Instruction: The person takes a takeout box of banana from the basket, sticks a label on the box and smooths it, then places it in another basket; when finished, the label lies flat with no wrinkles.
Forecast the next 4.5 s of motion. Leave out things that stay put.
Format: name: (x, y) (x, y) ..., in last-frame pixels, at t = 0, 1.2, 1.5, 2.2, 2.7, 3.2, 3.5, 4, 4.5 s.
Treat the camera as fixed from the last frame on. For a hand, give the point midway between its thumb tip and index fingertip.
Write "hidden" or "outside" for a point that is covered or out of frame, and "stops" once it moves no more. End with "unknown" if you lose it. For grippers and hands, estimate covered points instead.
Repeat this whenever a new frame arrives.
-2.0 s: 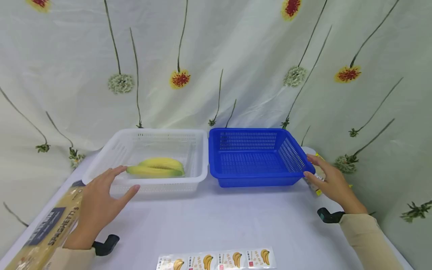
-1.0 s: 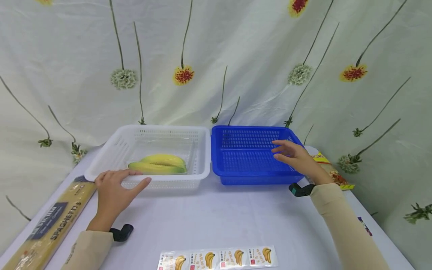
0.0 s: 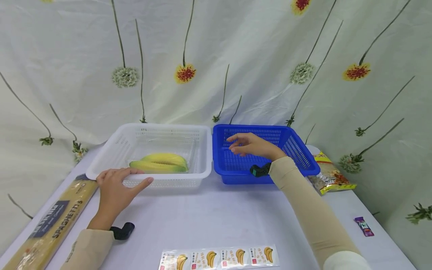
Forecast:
clear plastic box of bananas: (163, 154) (163, 154) (163, 154) (163, 154) (161, 154) (162, 151) (162, 144) (165, 136) (175, 133)
right hand: (221, 146) (183, 142) (179, 142) (176, 147) (174, 147) (176, 142) (179, 136) (184, 128) (196, 125)

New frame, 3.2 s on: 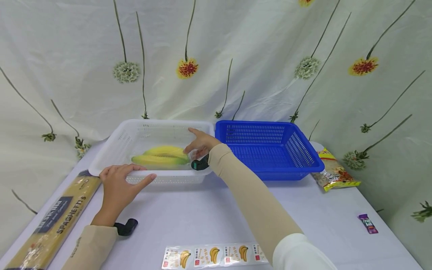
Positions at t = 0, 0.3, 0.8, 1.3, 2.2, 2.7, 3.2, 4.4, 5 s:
clear plastic box of bananas: (164, 148) (164, 140) (167, 132) (177, 130) (208, 141) (221, 155) (229, 172) (235, 210) (232, 207)
right hand: (178, 139) (181, 133) (187, 124) (199, 121) (231, 132) (243, 147) (254, 162) (260, 197) (254, 195)

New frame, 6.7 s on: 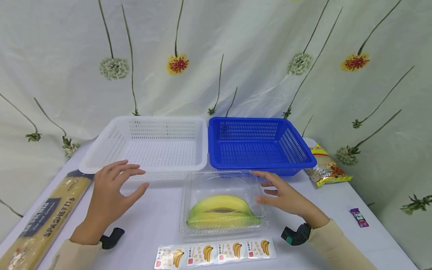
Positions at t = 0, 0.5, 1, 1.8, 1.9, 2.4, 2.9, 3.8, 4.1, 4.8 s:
banana label sticker: (171, 257) (171, 257) (171, 257) (169, 255) (169, 255) (168, 255) (170, 254) (179, 256) (189, 255) (198, 258)
left hand: (139, 178) (156, 213) (155, 243) (152, 257) (151, 258) (149, 259) (152, 260) (150, 261) (149, 261) (147, 249)
right hand: (244, 184) (229, 200) (200, 242) (169, 269) (168, 267) (166, 263) (170, 262) (173, 259) (183, 259) (193, 256)

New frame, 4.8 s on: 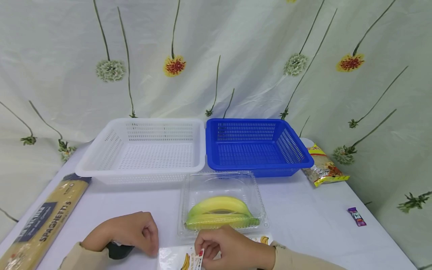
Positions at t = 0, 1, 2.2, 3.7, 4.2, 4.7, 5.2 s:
banana label sticker: (196, 260) (202, 229) (225, 193) stops
left hand: (145, 252) (178, 191) (186, 192) stops
right hand: (192, 259) (195, 223) (220, 191) (216, 195) (215, 192) (238, 172) (286, 144)

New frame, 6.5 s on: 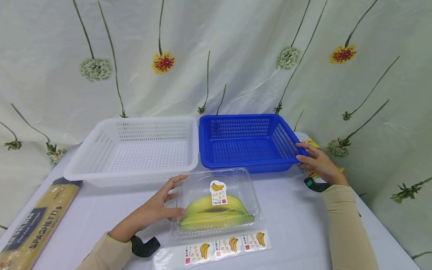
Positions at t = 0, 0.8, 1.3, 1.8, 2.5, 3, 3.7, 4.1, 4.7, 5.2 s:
clear plastic box of bananas: (216, 201) (217, 206) (221, 202) (227, 185) (233, 138) (237, 132) (246, 137) (248, 138) stops
banana label sticker: (218, 193) (219, 197) (223, 191) (229, 174) (231, 126) (237, 120) (247, 127) (249, 130) stops
left hand: (179, 192) (177, 196) (178, 193) (180, 173) (187, 128) (196, 122) (210, 124) (215, 126) stops

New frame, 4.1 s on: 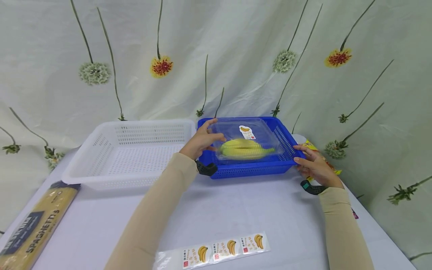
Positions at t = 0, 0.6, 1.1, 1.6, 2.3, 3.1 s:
left hand: (213, 129) (213, 132) (216, 130) (216, 132) (217, 138) (222, 140)

